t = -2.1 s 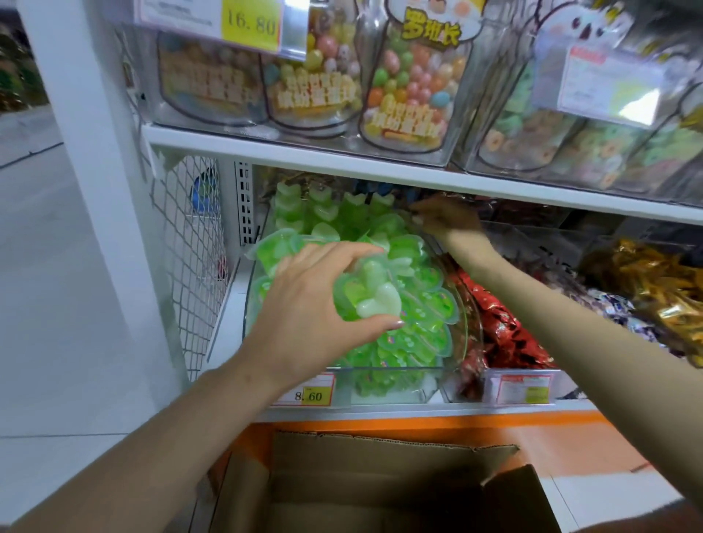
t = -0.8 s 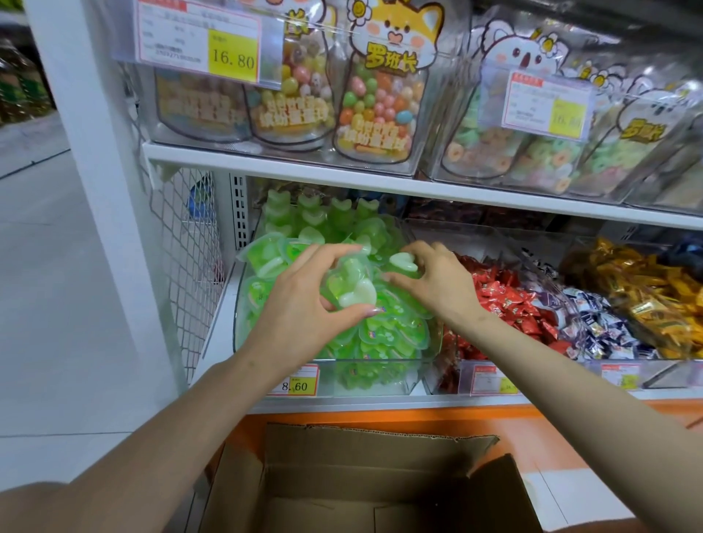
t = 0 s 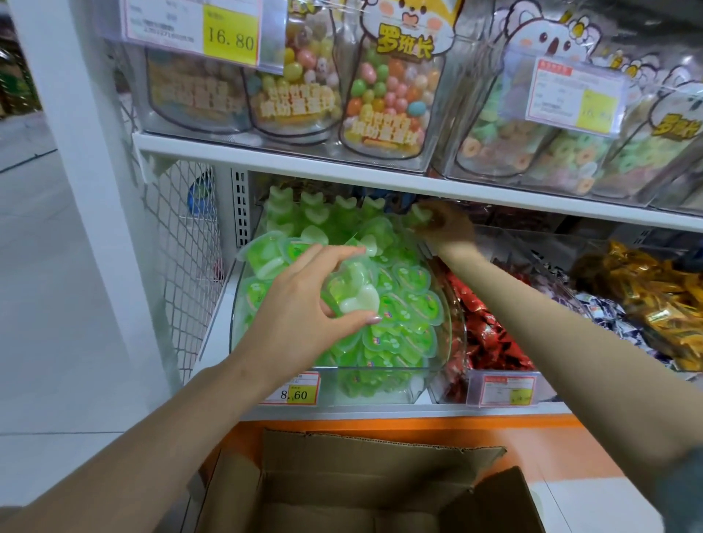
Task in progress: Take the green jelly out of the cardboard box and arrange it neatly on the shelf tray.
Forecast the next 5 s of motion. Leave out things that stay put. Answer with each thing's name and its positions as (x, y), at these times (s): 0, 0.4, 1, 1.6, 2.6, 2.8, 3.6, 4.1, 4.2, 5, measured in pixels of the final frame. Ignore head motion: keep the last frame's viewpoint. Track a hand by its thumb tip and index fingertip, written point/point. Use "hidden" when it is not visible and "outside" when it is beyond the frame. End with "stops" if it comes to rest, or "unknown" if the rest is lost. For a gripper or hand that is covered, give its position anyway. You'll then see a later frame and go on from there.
green heart-shaped jelly cup: (353, 289) (362, 298) (360, 303) (350, 316) (359, 312) (361, 312) (360, 309) (349, 304) stops
green heart-shaped jelly cup: (418, 218) (403, 209) stops
green heart-shaped jelly cup: hidden hidden hidden hidden (409, 256) (409, 256) (411, 253) (406, 234) (406, 235) (401, 232)
left hand: (384, 317)/(377, 249) (390, 332)/(389, 261) (390, 334)/(388, 263) (379, 349)/(378, 276) (389, 342)/(385, 273) (392, 343)/(388, 274) (392, 340)/(382, 269) (382, 335)/(372, 274) stops
right hand: (408, 230)/(417, 209) (396, 224)/(398, 203) (414, 216)/(406, 206) (382, 223)/(385, 226) (396, 276)/(407, 239) (394, 277)/(404, 243) (404, 262)/(407, 237) (409, 246)/(408, 219) (412, 244)/(411, 215) (385, 244)/(397, 216)

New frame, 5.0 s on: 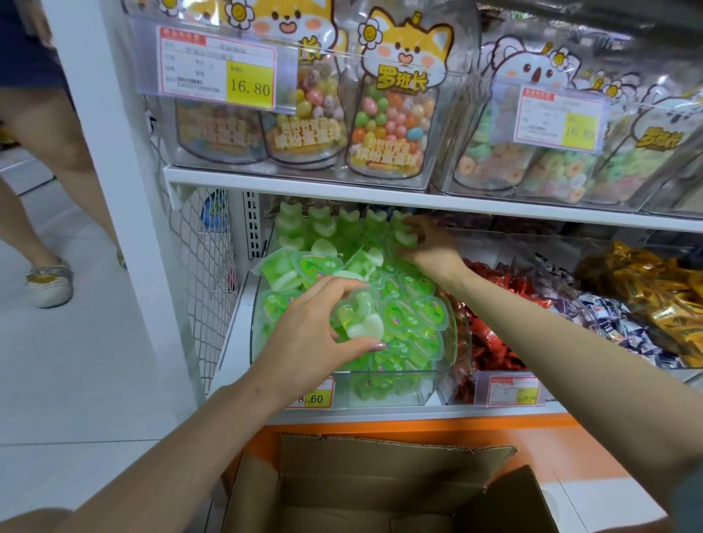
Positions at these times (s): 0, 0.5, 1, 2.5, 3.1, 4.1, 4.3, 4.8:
green heart-shaped jelly cup: (359, 316) (352, 313) (351, 311) (349, 310) (328, 300) (330, 296) (334, 298) (325, 299)
green heart-shaped jelly cup: hidden hidden hidden (387, 234) (376, 254) (396, 271) (395, 271) (389, 265)
left hand: (388, 345)/(379, 289) (381, 341)/(374, 283) (380, 338)/(374, 278) (376, 336)/(366, 278) (349, 319)/(340, 269) (358, 318)/(336, 273) stops
right hand: (391, 253)/(401, 226) (397, 247)/(409, 230) (406, 245)/(406, 221) (383, 243)/(381, 221) (375, 265)/(382, 235) (399, 258)/(399, 251) (378, 269)/(400, 259) (375, 273)/(388, 252)

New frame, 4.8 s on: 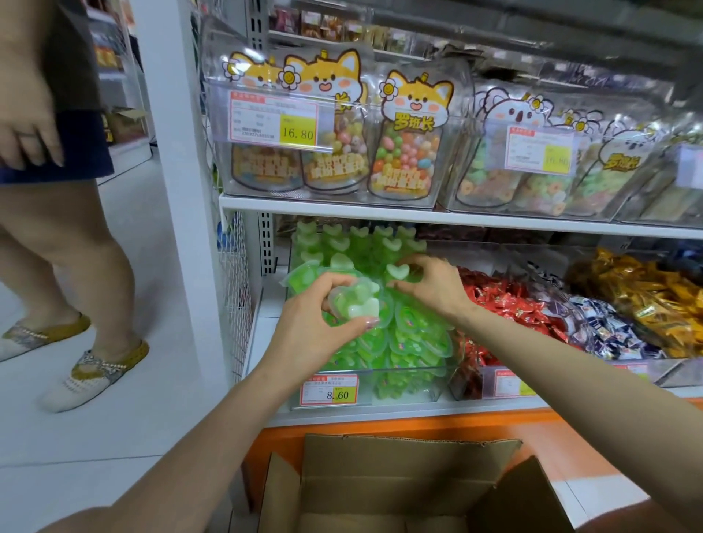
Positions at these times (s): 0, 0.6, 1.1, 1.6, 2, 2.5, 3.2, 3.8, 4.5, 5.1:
green heart-shaped jelly cup: (355, 302) (328, 295) (323, 290) (304, 302) (340, 301) (367, 300) (406, 293) (418, 292) (406, 254) (409, 264)
green heart-shaped jelly cup: (399, 275) (367, 245) stops
green heart-shaped jelly cup: (375, 278) (375, 278) (375, 278) (366, 290) (421, 280) (434, 276) (424, 267) (434, 259) hidden hidden
left hand: (380, 319)/(364, 282) (354, 314)/(340, 280) (346, 309)/(332, 276) (324, 313)/(309, 282) (361, 313)/(343, 282) (381, 314)/(364, 282) (412, 311)/(392, 279) (405, 280)/(399, 280) (358, 282)/(361, 274) (351, 278)/(360, 270)
right hand: (387, 282)/(397, 263) (357, 257)/(364, 239) (358, 248)/(364, 232) (351, 302)/(371, 281) (413, 294)/(415, 271) (417, 287)/(429, 269) (419, 279)/(422, 249) (413, 316)/(397, 277) (394, 269)/(398, 246) (396, 279)/(397, 254)

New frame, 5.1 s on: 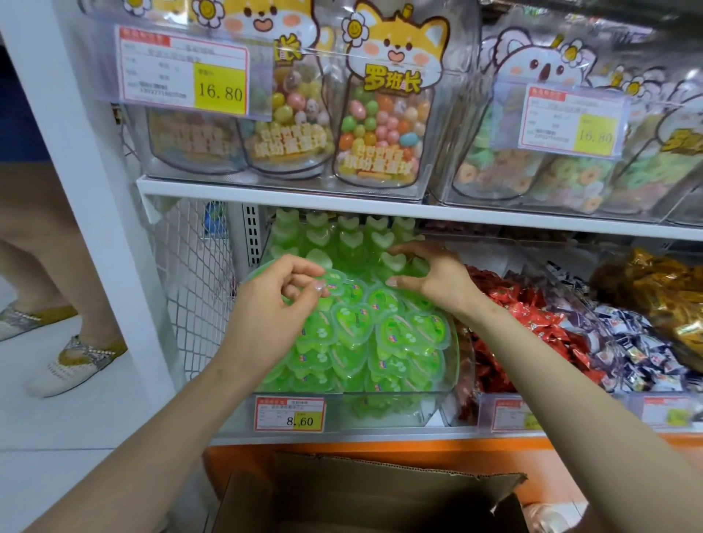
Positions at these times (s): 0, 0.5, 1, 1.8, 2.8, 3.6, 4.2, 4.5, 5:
green heart-shaped jelly cup: (332, 282) (318, 285) (332, 288) (375, 308) (372, 320) (355, 264) stops
green heart-shaped jelly cup: (271, 279) (271, 279) (271, 279) (271, 279) (271, 279) (274, 277) (291, 270) (343, 294) (396, 296)
left hand: (319, 284)/(328, 275) (324, 293)/(305, 263) (345, 300)/(317, 265) (363, 265)/(395, 301) (382, 301)/(374, 316) (295, 287)/(259, 261) (307, 268)/(284, 270) (377, 311)/(333, 288) (397, 312)/(394, 283)
right hand: (385, 282)/(388, 252) (386, 284)/(391, 249) (439, 281)/(433, 260) (381, 323)/(380, 285) (363, 335)/(369, 299) (348, 273)/(353, 247) (354, 282)/(353, 247) (340, 340)/(354, 267) (392, 317)/(396, 271)

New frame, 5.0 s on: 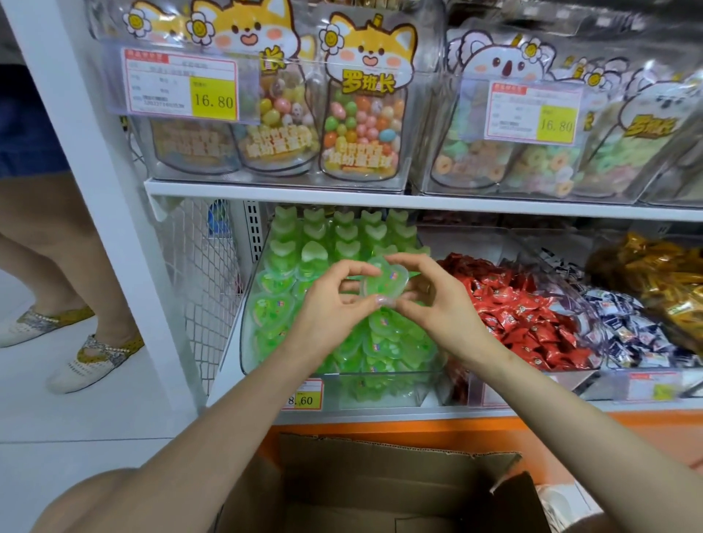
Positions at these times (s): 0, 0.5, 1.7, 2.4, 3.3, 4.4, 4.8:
green heart-shaped jelly cup: (314, 256) (314, 256) (314, 256) (314, 273) (311, 289) (315, 253) (314, 254)
left hand: (386, 297)/(382, 270) (374, 277)/(386, 292) (261, 264)/(265, 254) (311, 305)/(297, 266) (324, 308)/(319, 258) (331, 270)/(321, 233) (308, 259)/(299, 234)
right hand: (383, 302)/(384, 258) (385, 299)/(392, 260) (321, 271)/(325, 231) (292, 269)/(308, 257) (381, 288)/(377, 270) (393, 293)/(395, 268) (369, 298)/(383, 267)

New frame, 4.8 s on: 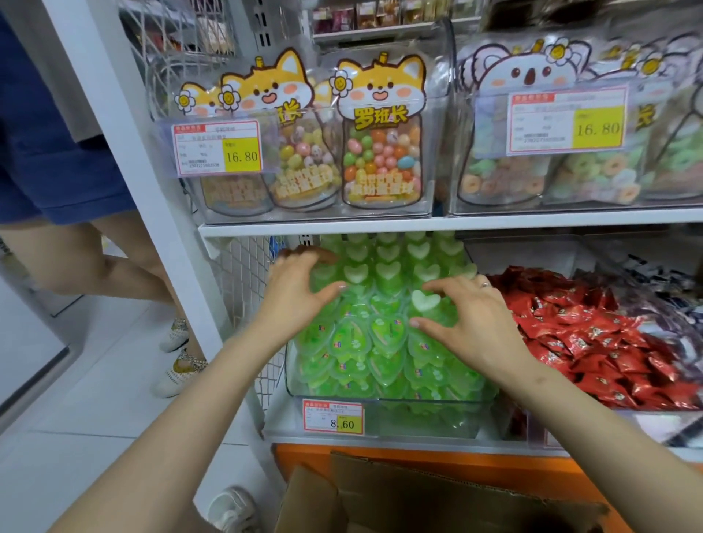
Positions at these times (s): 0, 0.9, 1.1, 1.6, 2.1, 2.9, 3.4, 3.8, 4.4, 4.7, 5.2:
green heart-shaped jelly cup: (426, 306) (316, 301) (313, 302) (315, 301) (322, 301) hidden hidden hidden hidden hidden hidden
left hand: (346, 283)/(337, 259) (298, 303)/(297, 284) (316, 304)/(303, 278) (334, 306)/(313, 271) (349, 311)/(333, 276) (384, 306)/(367, 280) (389, 302)/(371, 268) (362, 295)/(335, 270) (357, 297)/(333, 275) (357, 307)/(342, 277) (353, 310)/(341, 287)
right hand: (408, 321)/(424, 288) (301, 315)/(310, 281) (341, 306)/(346, 277) (481, 302)/(476, 273) (464, 291)/(462, 262) (422, 297)/(416, 271) (415, 303)/(421, 278) (379, 307)/(386, 274) (371, 308)/(380, 277) (456, 251)/(452, 233) (448, 256)/(440, 245)

